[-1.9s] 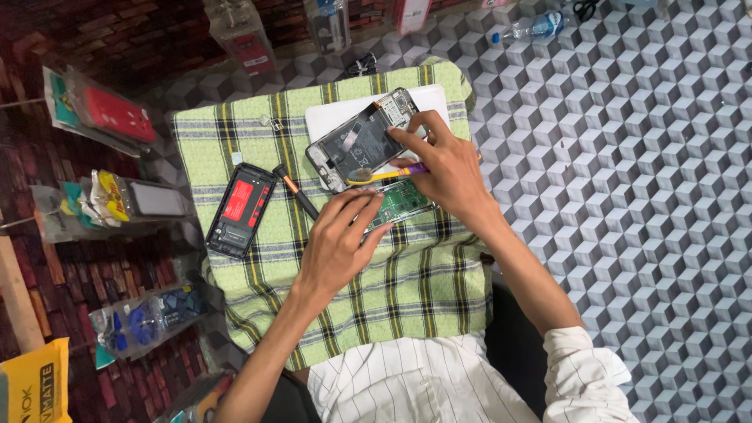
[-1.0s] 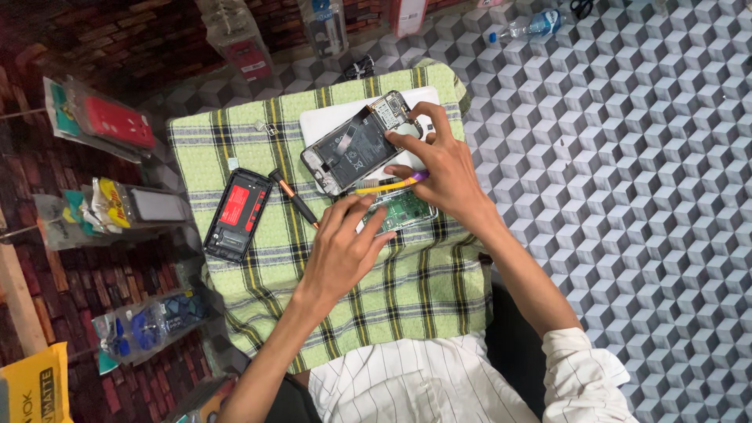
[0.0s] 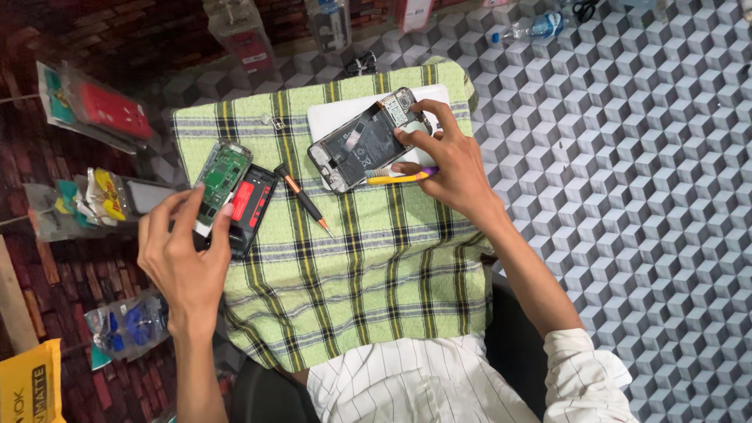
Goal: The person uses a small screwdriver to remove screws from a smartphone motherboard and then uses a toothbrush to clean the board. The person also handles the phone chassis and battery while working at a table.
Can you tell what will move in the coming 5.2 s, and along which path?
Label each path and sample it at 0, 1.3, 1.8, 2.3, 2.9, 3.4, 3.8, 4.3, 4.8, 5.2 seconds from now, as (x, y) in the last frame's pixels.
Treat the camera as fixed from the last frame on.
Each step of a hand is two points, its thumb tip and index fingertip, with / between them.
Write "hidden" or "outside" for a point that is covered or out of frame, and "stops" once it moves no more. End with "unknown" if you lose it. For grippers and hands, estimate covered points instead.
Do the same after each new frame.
white phone frame with green circuit board: (220, 188) (240, 193) stops
open smartphone chassis with black battery: (365, 140) (368, 148) (383, 196) (382, 207) (381, 186) stops
yellow and purple toothbrush: (425, 174) (428, 178) (437, 210) (443, 221) (436, 204) (480, 162) (492, 157) (443, 177) (388, 210) (353, 218)
white tablet: (381, 127) (381, 127) (381, 127) (381, 127) (374, 111) stops
small smartphone motherboard: (401, 110) (407, 125) (425, 183) (426, 195) (419, 171) stops
left hand: (224, 211)/(200, 190) (367, 227)/(345, 173) (370, 228)/(364, 176) (375, 239)/(367, 198) (371, 218)/(357, 179) (370, 221)/(353, 190) (359, 228)/(343, 173) (325, 237)/(322, 217) (320, 274)/(326, 242) (301, 269)/(306, 249)
right hand: (392, 169)/(400, 139) (395, 175)/(404, 122) (425, 214)/(417, 157) (435, 226)/(419, 174) (422, 207)/(412, 164) (457, 174)/(455, 183) (482, 153)/(474, 181) (440, 186)/(436, 170) (407, 227)/(390, 212) (385, 246)/(358, 223)

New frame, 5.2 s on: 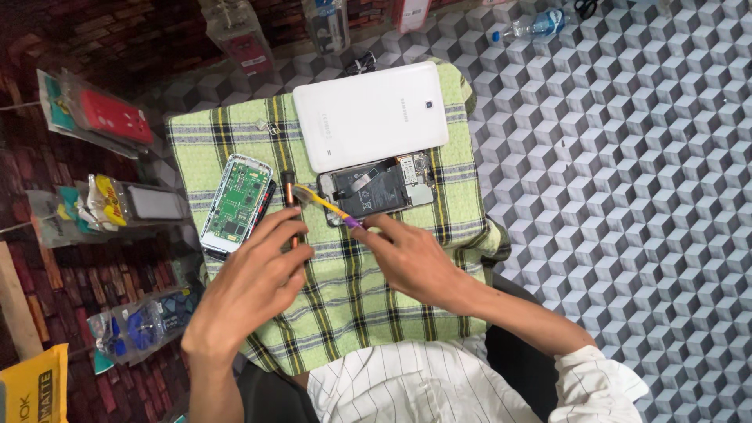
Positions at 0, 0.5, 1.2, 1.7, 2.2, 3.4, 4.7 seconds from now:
yellow and purple toothbrush: (351, 222) (328, 216) (329, 216) (322, 207) stops
black and copper screwdriver: (293, 211) (254, 190) (342, 203) (453, 210) (491, 217) (459, 233) (478, 191)
left hand: (299, 273)/(304, 253) (233, 232)/(247, 211) (309, 227)/(308, 216) (393, 244)/(388, 212) (391, 231)/(386, 195) (388, 216)/(385, 183) (387, 217)/(385, 184)
right hand: (384, 249)/(357, 226) (357, 241)/(333, 216) (337, 243)/(341, 223) (446, 216)/(433, 211) (475, 216)/(470, 206) (450, 236)/(447, 228) (445, 215)/(460, 203)

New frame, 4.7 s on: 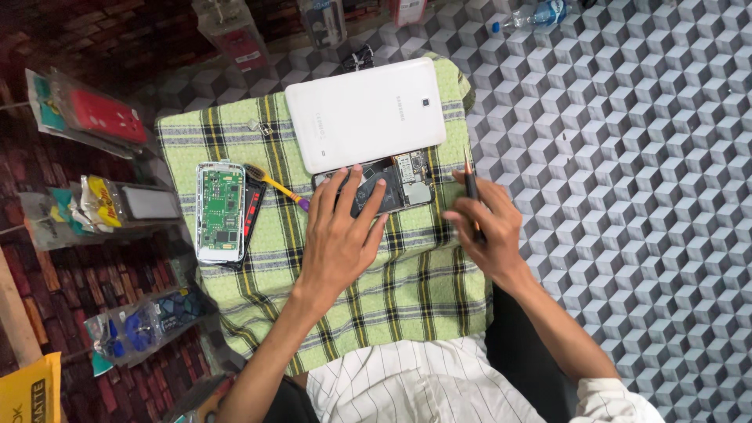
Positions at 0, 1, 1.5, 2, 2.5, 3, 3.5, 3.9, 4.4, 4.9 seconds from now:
white phone frame with green circuit board: (221, 211) (221, 211) (221, 211) (238, 211) (275, 151) (261, 158) (253, 135) (258, 157) (256, 153) (251, 174)
black phone housing with red label: (250, 217) (250, 217) (250, 217) (253, 215) (291, 151) (273, 167) (272, 166) (271, 164) (271, 162) (241, 148)
black and copper screwdriver: (472, 194) (443, 176) (449, 176) (449, 175) (448, 177) (448, 176) (448, 177) (447, 177) (446, 177) (462, 175)
left hand: (382, 217)/(379, 183) (385, 221)/(377, 184) (274, 226)/(220, 172) (255, 223)/(216, 178) (292, 165)/(252, 120) (275, 173)/(241, 127) (263, 165)/(249, 101) (262, 184)/(266, 122) (272, 184)/(259, 108) (365, 209)/(367, 166)
right hand: (440, 214)/(456, 202) (408, 201)/(433, 190) (416, 192)/(438, 188) (416, 192)/(438, 187) (416, 192)/(437, 189) (416, 192)/(437, 189) (416, 193)/(436, 189) (417, 194)/(435, 190) (416, 195)/(435, 190) (432, 190)/(450, 187)

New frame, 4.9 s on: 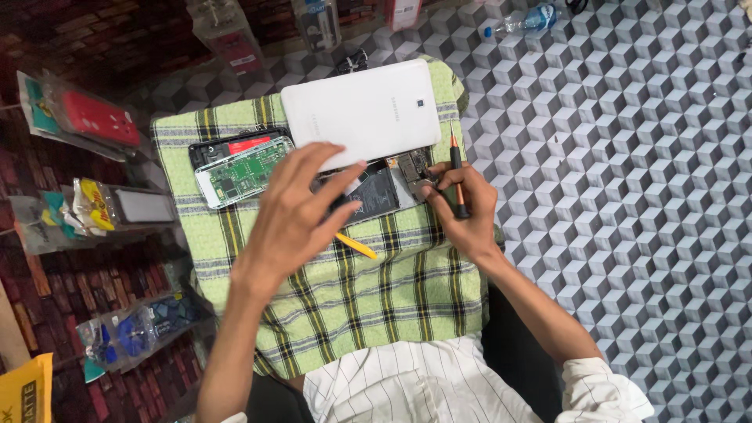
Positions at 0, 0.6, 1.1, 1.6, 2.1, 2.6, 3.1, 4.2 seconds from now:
yellow and purple toothbrush: (350, 242) (350, 242) (350, 242) (350, 242) (350, 242) (350, 242) (350, 242) (324, 225)
black and copper screwdriver: (457, 174) (436, 171) (445, 156) (427, 214) (425, 225) (420, 224) (416, 225) (395, 234)
small smartphone motherboard: (416, 172) (397, 198) (399, 179) (365, 177) (361, 179) (358, 180) (356, 180) (273, 190)
left hand: (361, 208)/(363, 165) (399, 212)/(402, 189) (395, 190)/(403, 163) (345, 141)/(389, 137) (337, 138)/(389, 145) (333, 138)/(380, 159) (331, 138)/(374, 161) (253, 168)/(291, 168)
right hand: (428, 189)/(445, 186) (413, 202)/(426, 192) (413, 183)/(428, 171) (415, 235)/(413, 195) (421, 228)/(413, 205) (417, 226)/(404, 204) (414, 223)/(403, 201) (372, 262)/(383, 245)

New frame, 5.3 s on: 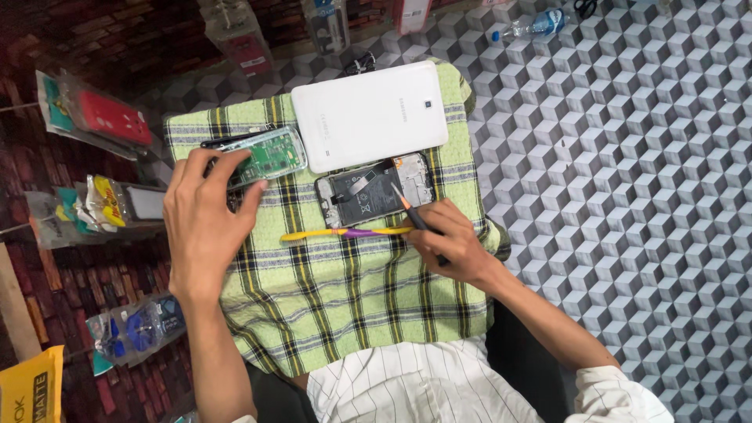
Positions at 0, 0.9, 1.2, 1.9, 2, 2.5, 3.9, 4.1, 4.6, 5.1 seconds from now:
black and copper screwdriver: (417, 221) (414, 230) (419, 230) (422, 230) (422, 231) (412, 230) (421, 233) (423, 233) (426, 221) (419, 206)
small smartphone motherboard: hidden (359, 186) (360, 182) (362, 183) (362, 183) (363, 185) (383, 196) (384, 195) (365, 193) (371, 202)
small metal shield plate: hidden (373, 178) (374, 174) (375, 176) (375, 175) (378, 178) (396, 187) (396, 186) (377, 184) (385, 188)
left hand: (261, 183)/(244, 153) (327, 146)/(373, 160) (328, 143)/(374, 155) (330, 142)/(378, 161) (330, 142)/(378, 163) (340, 146)/(384, 170) (385, 174)/(406, 169) (385, 172)/(398, 169) (371, 174)/(372, 163) (370, 169)/(390, 173)
right hand: (413, 235)/(412, 237) (402, 262)/(402, 242) (403, 254)/(404, 212) (415, 232)/(408, 209) (415, 231)/(407, 209) (409, 229)/(402, 211) (412, 220)/(403, 197) (411, 220)/(406, 197) (413, 243)/(400, 222) (401, 204)/(404, 206)

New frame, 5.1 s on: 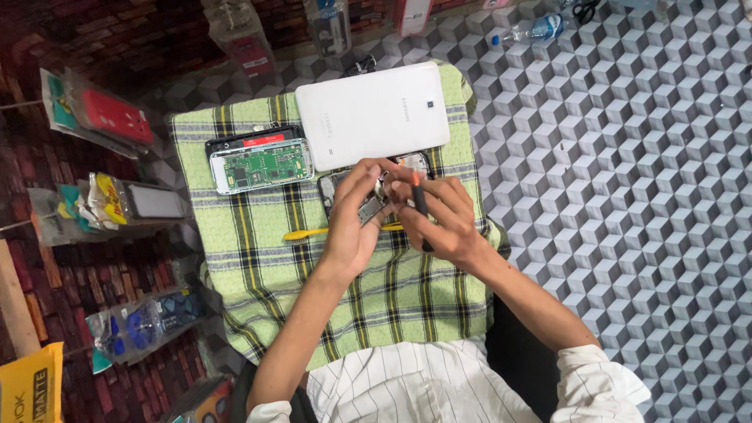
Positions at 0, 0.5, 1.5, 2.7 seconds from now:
black and copper screwdriver: (421, 206) (475, 167) (437, 199) (422, 196)
small smartphone motherboard: (372, 202) (360, 196) (352, 181) (365, 191)
small metal shield plate: (387, 188) (422, 176) (412, 182) hidden
left hand: (372, 168)/(392, 173) (347, 166)/(377, 165) (368, 192)/(362, 171) (377, 210)/(365, 180)
right hand: (403, 204)/(406, 206) (444, 176)/(449, 173) (413, 214)/(418, 173) (406, 209)/(405, 196)

